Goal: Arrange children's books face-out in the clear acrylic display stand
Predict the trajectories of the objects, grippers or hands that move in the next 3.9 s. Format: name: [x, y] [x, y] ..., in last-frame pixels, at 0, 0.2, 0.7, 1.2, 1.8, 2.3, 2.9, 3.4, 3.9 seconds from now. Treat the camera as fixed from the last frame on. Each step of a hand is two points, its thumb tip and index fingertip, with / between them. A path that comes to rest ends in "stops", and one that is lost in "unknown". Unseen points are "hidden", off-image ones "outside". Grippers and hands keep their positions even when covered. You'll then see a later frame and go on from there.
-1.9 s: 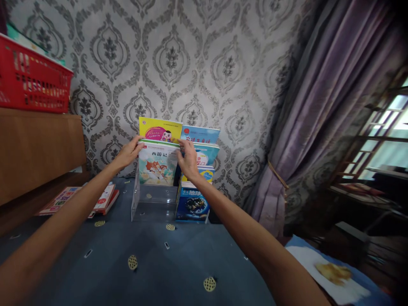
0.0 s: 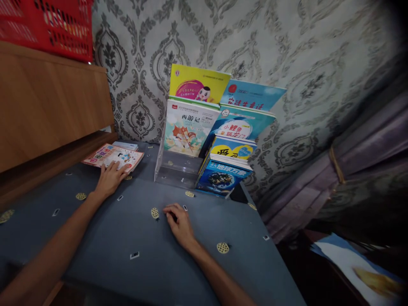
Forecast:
pink-bordered picture puzzle book: [113, 158] [117, 162] [119, 166] [119, 167] [125, 196] [130, 210] [169, 233] [181, 237] [180, 236]
left hand: [125, 173]/[128, 166] [122, 180]/[127, 171] [109, 173]/[102, 165] [112, 179]/[106, 170] [109, 205]/[109, 190] [110, 216]/[114, 204] [150, 233]/[153, 222] [164, 201]/[167, 200] [163, 204]/[168, 201]
right hand: [168, 213]/[161, 213] [168, 214]/[160, 213] [168, 214]/[160, 214] [168, 214]/[159, 214] [167, 215]/[159, 213] [167, 214]/[159, 212] [172, 216]/[166, 213] [169, 217]/[163, 213] [170, 216]/[174, 202]

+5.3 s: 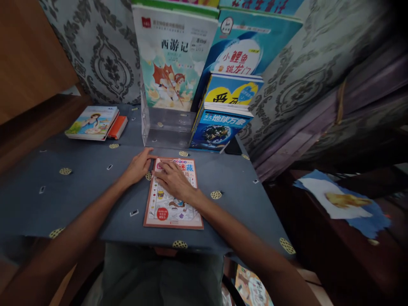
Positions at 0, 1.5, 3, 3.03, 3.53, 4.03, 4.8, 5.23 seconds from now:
pink-bordered picture puzzle book: [174, 193] [173, 194] [160, 182] [160, 182] [161, 181] [161, 182] [162, 183] [163, 190]
left hand: [150, 160]/[155, 151] [179, 179]/[183, 172] [180, 184]/[190, 181] [179, 181]/[188, 179] [174, 175]/[181, 172] [174, 176]/[181, 173] [142, 180]/[142, 171] unknown
right hand: [155, 179]/[151, 174] [190, 166]/[181, 157] [194, 162]/[186, 156] [194, 163]/[186, 157] [148, 243]/[140, 226] [185, 214]/[182, 191] [187, 208]/[185, 189] [183, 236]/[179, 215]

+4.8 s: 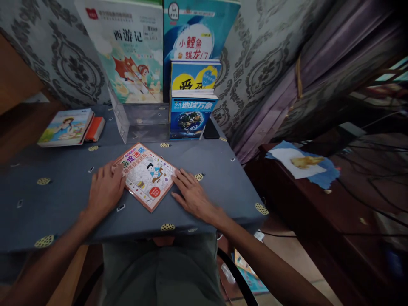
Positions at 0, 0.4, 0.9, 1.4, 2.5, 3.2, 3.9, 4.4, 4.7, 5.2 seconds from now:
pink-bordered picture puzzle book: [145, 175] [146, 180] [155, 183] [159, 180] [161, 172] [160, 178] [159, 177] [159, 176] [160, 174] [154, 158]
right hand: [172, 194]/[169, 178] [169, 218]/[164, 201] [168, 210]/[163, 208] [179, 180]/[180, 163] [186, 136]/[179, 138] [137, 173]/[130, 168] [167, 185]/[161, 172] [179, 207]/[171, 186] [188, 184]/[181, 174] [172, 167]/[170, 159]

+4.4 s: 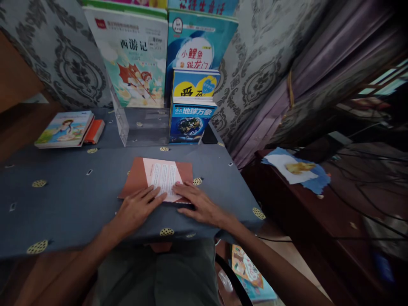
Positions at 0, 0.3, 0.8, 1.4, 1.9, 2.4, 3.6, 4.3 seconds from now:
pink-bordered picture puzzle book: [159, 179] [160, 177] [154, 161] [149, 157] stops
left hand: [148, 200]/[165, 195] [147, 195]/[157, 188] [127, 166]/[129, 160] [131, 159]/[132, 152] [135, 158]/[134, 153] unknown
right hand: [178, 211]/[170, 189] [187, 188]/[181, 178] [172, 171]/[170, 163] [166, 167]/[163, 164] [164, 164]/[161, 162] [165, 161]/[160, 157] [164, 154]/[165, 160] [165, 155]/[160, 158]

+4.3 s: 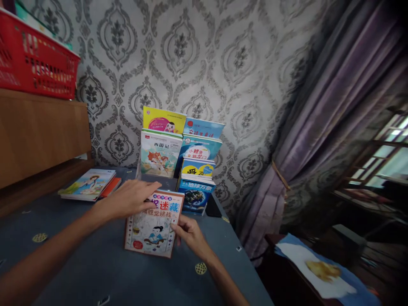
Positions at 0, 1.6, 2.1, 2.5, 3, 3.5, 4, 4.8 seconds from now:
pink-bordered picture puzzle book: [153, 224] [148, 88] [160, 101] [156, 101] [159, 108] [159, 120] [158, 125] [159, 125]
left hand: [154, 201]/[160, 188] [127, 61]/[113, 65] [150, 73]/[143, 73] [148, 78]/[144, 82] [155, 90]/[151, 88] [157, 105]/[154, 103] [156, 114]/[151, 113] [148, 128]/[150, 138]
right hand: [170, 226]/[163, 228] [169, 137]/[163, 135] [172, 139]/[164, 134] [180, 131]/[182, 122] [183, 118]/[186, 107] [178, 117]/[177, 120] [172, 126]/[175, 132] [174, 123]/[174, 127]

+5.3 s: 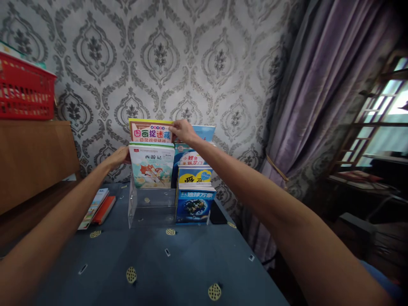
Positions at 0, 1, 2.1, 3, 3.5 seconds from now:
left hand: [138, 147]/[139, 153] [139, 142]/[139, 145] [138, 145]/[141, 149] [138, 142]/[139, 140] [139, 140]/[139, 138]
right hand: [170, 129]/[169, 132] [169, 138]/[171, 143] [169, 142]/[167, 145] [162, 144]/[162, 145] [163, 142]/[162, 142]

